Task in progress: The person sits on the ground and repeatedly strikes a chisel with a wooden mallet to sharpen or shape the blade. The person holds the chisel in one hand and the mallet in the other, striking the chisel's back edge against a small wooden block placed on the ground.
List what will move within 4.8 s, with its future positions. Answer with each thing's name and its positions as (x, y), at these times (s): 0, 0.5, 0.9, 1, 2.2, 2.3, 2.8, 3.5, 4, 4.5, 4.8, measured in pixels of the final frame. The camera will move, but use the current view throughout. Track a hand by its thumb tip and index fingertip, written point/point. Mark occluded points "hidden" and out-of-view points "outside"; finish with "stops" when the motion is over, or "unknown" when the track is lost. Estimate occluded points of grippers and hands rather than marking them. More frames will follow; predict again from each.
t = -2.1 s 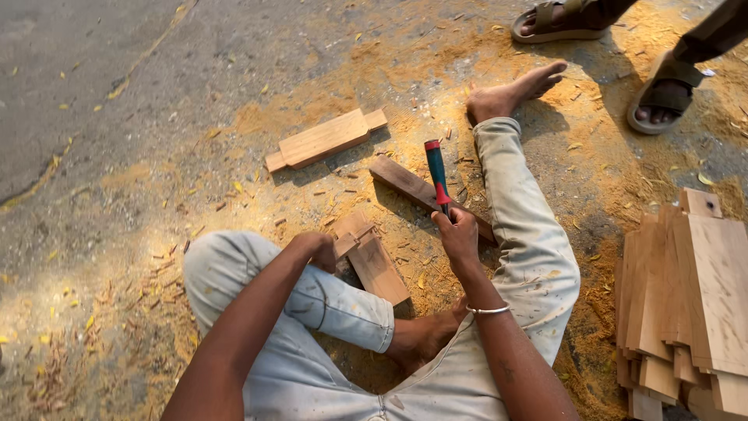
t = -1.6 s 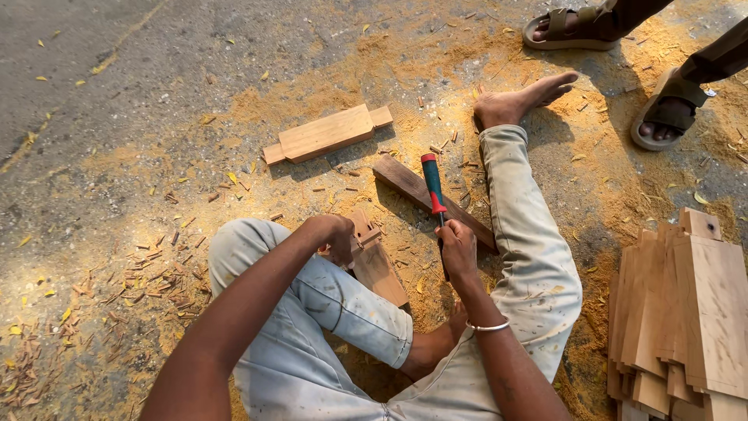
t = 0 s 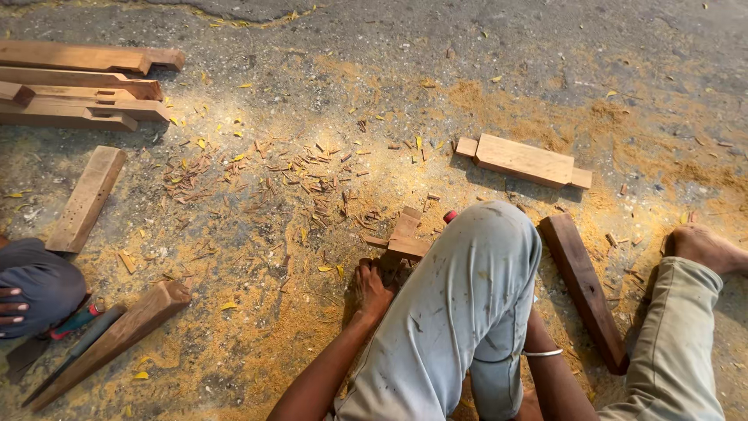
chisel with green and red handle: (451, 219) (552, 274) (588, 237) (583, 223) (555, 208) (557, 216) (549, 254) (540, 242) (539, 245) (539, 248) (538, 257)
dark wooden mallet stick: (583, 292) (583, 292) (583, 292) (583, 292) (583, 292) (583, 292) (577, 273) (621, 278) outside outside outside
left hand: (402, 277)/(378, 259) (376, 270)/(365, 262) (609, 230)/(595, 190) (631, 218)/(610, 204) (594, 215)/(561, 221) (591, 231)/(559, 233) (586, 277)/(553, 267) (578, 261)/(549, 256) (576, 265)/(545, 258) (570, 266)/(548, 260) (568, 274)/(542, 266)
right hand: (489, 263)/(497, 250) (537, 280)/(534, 287) (557, 262)/(563, 263) (552, 261)/(561, 263) (503, 290)/(511, 281) (514, 293)/(526, 285) (572, 327)/(613, 332) (579, 341)/(580, 348) outside (700, 388)/outside outside

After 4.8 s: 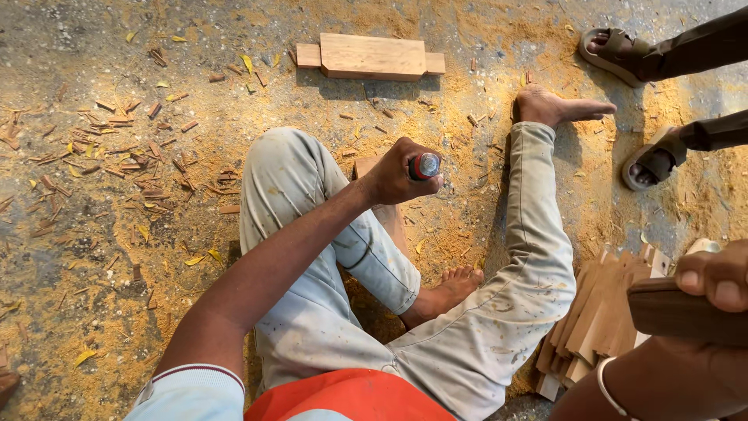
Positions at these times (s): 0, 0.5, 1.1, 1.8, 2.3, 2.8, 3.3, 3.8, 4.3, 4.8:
dark wooden mallet stick: (707, 313) (683, 247) (705, 284) (682, 261) (662, 186) (551, 226) (543, 229) (544, 222) (634, 269) (669, 283)
left hand: (443, 182)/(419, 180) (442, 184)/(424, 181) (442, 185)/(418, 181) (439, 187)/(414, 181) (430, 185)/(413, 182) (438, 162)/(410, 168) (450, 174)/(423, 173) (449, 173)/(424, 172) (448, 179)/(427, 176) (444, 179)/(424, 180)
right hand: (700, 287)/(703, 259) (586, 257)/(613, 246) (700, 255)/(701, 264) (567, 244)/(591, 236) (526, 251)/(542, 250) (472, 303)/(476, 306) (459, 314)/(463, 309) (458, 314)/(465, 309) (582, 249)/(594, 246) (610, 256)/(640, 243)

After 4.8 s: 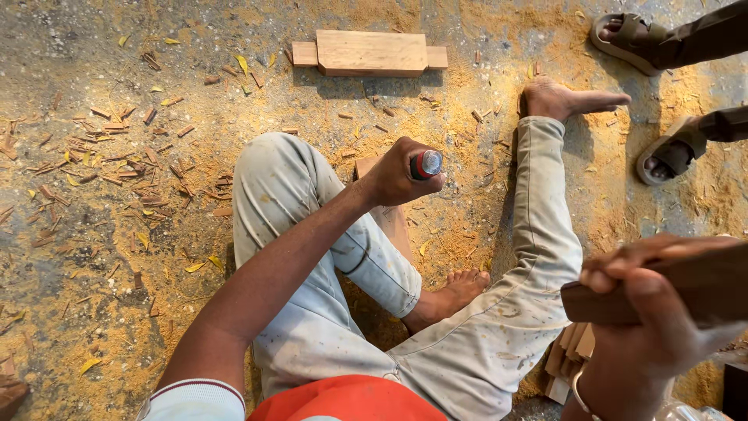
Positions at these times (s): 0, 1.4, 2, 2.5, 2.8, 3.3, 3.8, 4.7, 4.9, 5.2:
chisel with green and red handle: (415, 172) (377, 148) (406, 146) (367, 154) (329, 169) (385, 126) (412, 169) (416, 171) (418, 170) (409, 174)
dark wooden mallet stick: (684, 292) (554, 176) (523, 226) (520, 226) (531, 225) (508, 225) (551, 228) (698, 208) (641, 192) (535, 136)
left hand: (444, 179)/(423, 180) (397, 140)/(379, 151) (429, 150)/(398, 153) (390, 198)/(377, 183) (350, 216)/(342, 198) (413, 134)/(384, 134) (438, 168)/(407, 175) (445, 177)/(415, 182) (448, 175)/(415, 180) (436, 174)/(415, 180)
right hand: (618, 263)/(652, 249) (512, 281)/(534, 266) (468, 308)/(480, 299) (467, 300)/(472, 285) (474, 300)/(479, 281) (467, 301)/(474, 281) (480, 296)/(489, 277) (617, 226)/(620, 197) (547, 225)/(569, 207) (550, 232)/(584, 214)

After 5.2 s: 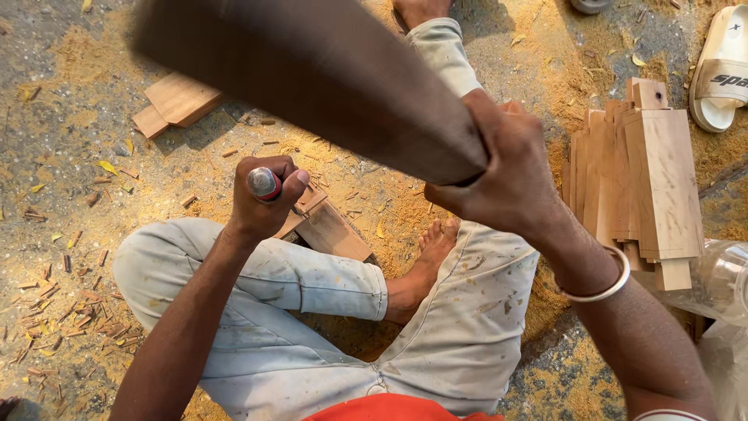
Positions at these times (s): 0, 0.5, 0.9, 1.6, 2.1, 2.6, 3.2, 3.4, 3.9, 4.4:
chisel with green and red handle: (275, 191) (269, 202) (270, 200) (272, 201) (243, 170) (354, 150) (353, 159) (353, 158) (291, 174) (267, 213)
dark wooden mallet stick: (345, 88) (304, 96) (334, 147) (290, 42) (398, 148) (476, 202) (426, 197) (458, 177) (524, 155) (410, 93)
left hand: (303, 172)/(287, 190) (295, 183)/(278, 205) (296, 183)/(284, 200) (294, 183)/(275, 202) (262, 141)/(254, 169) (388, 142)/(370, 154) (381, 155)/(365, 163) (379, 153)/(361, 160) (322, 160)/(299, 181) (289, 199)/(271, 217)
right hand: (430, 177)/(450, 141) (407, 174)/(430, 133) (398, 178)/(404, 136) (362, 184)/(382, 127) (394, 236)/(404, 201) (443, 257)/(438, 242) (430, 248)/(440, 226) (440, 241)/(447, 220) (468, 233)/(475, 214) (386, 227)/(409, 167)

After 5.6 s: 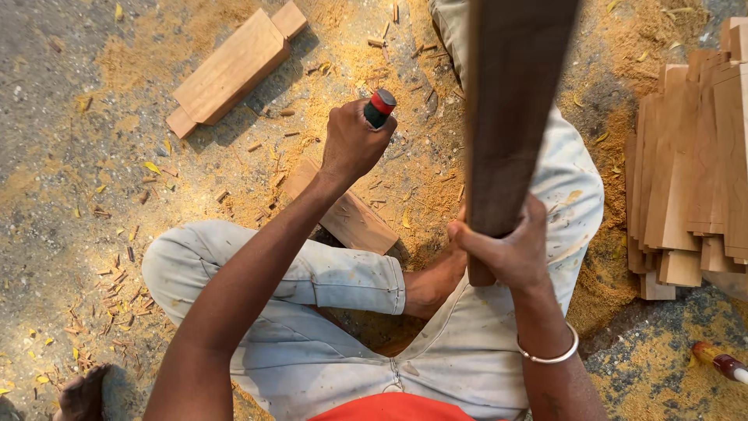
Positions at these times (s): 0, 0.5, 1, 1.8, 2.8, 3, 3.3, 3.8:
chisel with green and red handle: (366, 126) (359, 142) (243, 165) (303, 171) (409, 122) (403, 127) (393, 137) (332, 150)
dark wooden mallet stick: (508, 123) (450, 171) (437, 169) (389, 111) stops
left hand: (390, 115)/(375, 126) (384, 128)/(372, 136) (251, 130)/(240, 153) (295, 158)/(293, 149) (326, 236)/(295, 213) (329, 223)/(297, 211) (319, 189)/(291, 195) (330, 100)/(331, 126)
right hand: (454, 223)/(471, 199) (452, 228)/(469, 204) (434, 224)/(462, 200) (330, 193)/(340, 179) (396, 151)/(400, 161) (390, 156)/(394, 166) (382, 163)/(386, 175) (374, 200)/(366, 183)

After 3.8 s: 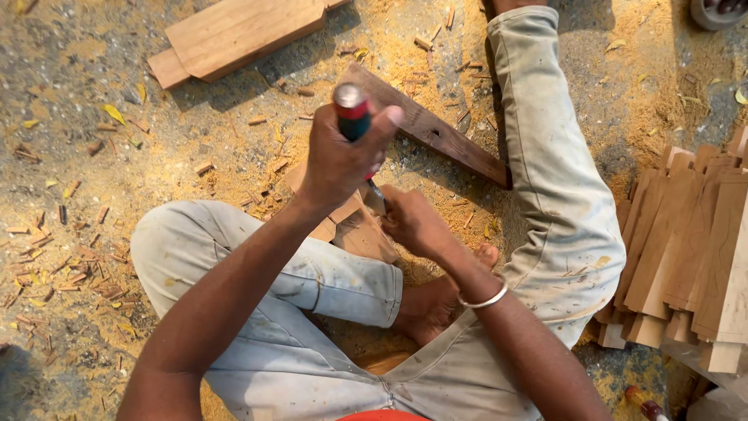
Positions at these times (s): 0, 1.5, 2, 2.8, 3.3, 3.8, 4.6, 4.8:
chisel with green and red handle: (363, 158) (392, 164) (384, 158) (383, 174) (340, 139) (272, 189) (279, 169) (223, 227)
dark wooden mallet stick: (430, 129) (541, 205) (513, 196) (462, 212) (490, 194) (487, 200) (476, 208) (473, 208)
left hand: (399, 117)/(384, 141) (420, 158)/(400, 165) (426, 144)/(407, 156) (412, 167)/(398, 172) (380, 136)/(357, 140) (335, 223)/(315, 197) (281, 145)/(274, 167) (237, 213)/(228, 237)
right hand: (385, 214)/(378, 194) (502, 255)/(524, 236) (481, 276)/(494, 264) (476, 293)/(490, 268) (470, 271)/(481, 257) (464, 263)/(476, 254) (457, 265)/(466, 256) (457, 266)/(468, 256)

